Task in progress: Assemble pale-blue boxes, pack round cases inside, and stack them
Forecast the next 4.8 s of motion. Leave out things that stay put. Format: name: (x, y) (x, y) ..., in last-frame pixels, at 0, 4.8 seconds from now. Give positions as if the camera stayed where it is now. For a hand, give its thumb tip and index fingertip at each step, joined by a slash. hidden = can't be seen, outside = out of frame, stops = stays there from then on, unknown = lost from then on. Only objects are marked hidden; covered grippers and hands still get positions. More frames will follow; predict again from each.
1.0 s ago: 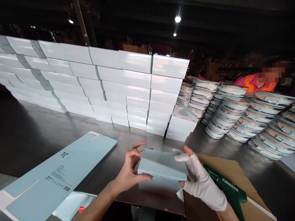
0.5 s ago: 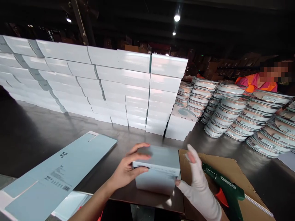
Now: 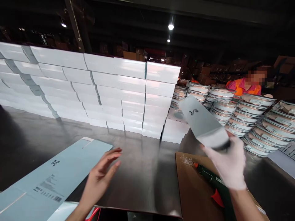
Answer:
pale-blue box: (203, 122) (182, 113)
pale-blue box: (53, 178) (156, 217)
left hand: (121, 159)/(122, 157) outside/(142, 208)

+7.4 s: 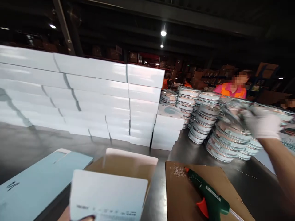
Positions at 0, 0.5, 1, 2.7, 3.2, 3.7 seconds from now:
pale-blue box: hidden (122, 213) (128, 212) (139, 189) (134, 198) (131, 192)
green hot glue gun: (210, 196) (210, 196) (210, 196) (155, 205) (189, 202) (197, 197)
round pink beauty case: (236, 113) (191, 147) (122, 200) hidden hidden hidden

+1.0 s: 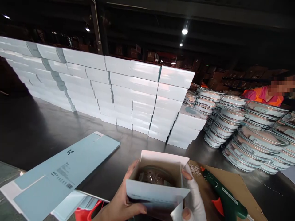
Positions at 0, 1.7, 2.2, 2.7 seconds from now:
pale-blue box: (159, 187) (166, 173) (162, 179) (160, 174)
green hot glue gun: (225, 196) (182, 188) (213, 194) (216, 196)
left hand: (141, 207)/(140, 162) (163, 184)/(167, 168) (157, 178)/(159, 163) (150, 183)/(156, 166)
right hand: (189, 210)/(181, 172) (182, 199)/(179, 201) (209, 204)/(199, 211) (215, 192)/(217, 176)

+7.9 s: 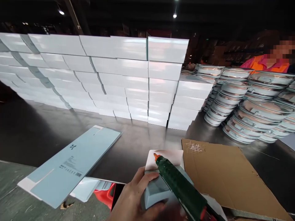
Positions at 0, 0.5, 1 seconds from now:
pale-blue box: (159, 184) (160, 187) (163, 193)
left hand: (155, 200)/(160, 175) (149, 196)/(149, 175) (148, 211)/(151, 185)

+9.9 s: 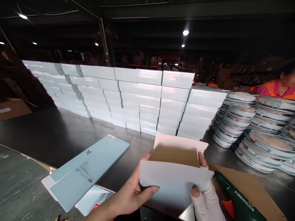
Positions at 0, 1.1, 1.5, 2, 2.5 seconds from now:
pale-blue box: (174, 178) (178, 216) (166, 201) (164, 200) (159, 210)
green hot glue gun: (237, 201) (238, 204) (242, 217) (238, 208) (234, 200)
left hand: (154, 181)/(154, 157) (158, 220)/(161, 200) (149, 218)/(155, 190) (152, 218)/(158, 191) (139, 220)/(143, 194)
right hand: (193, 182)/(198, 152) (239, 217)/outside outside/(221, 198) unknown

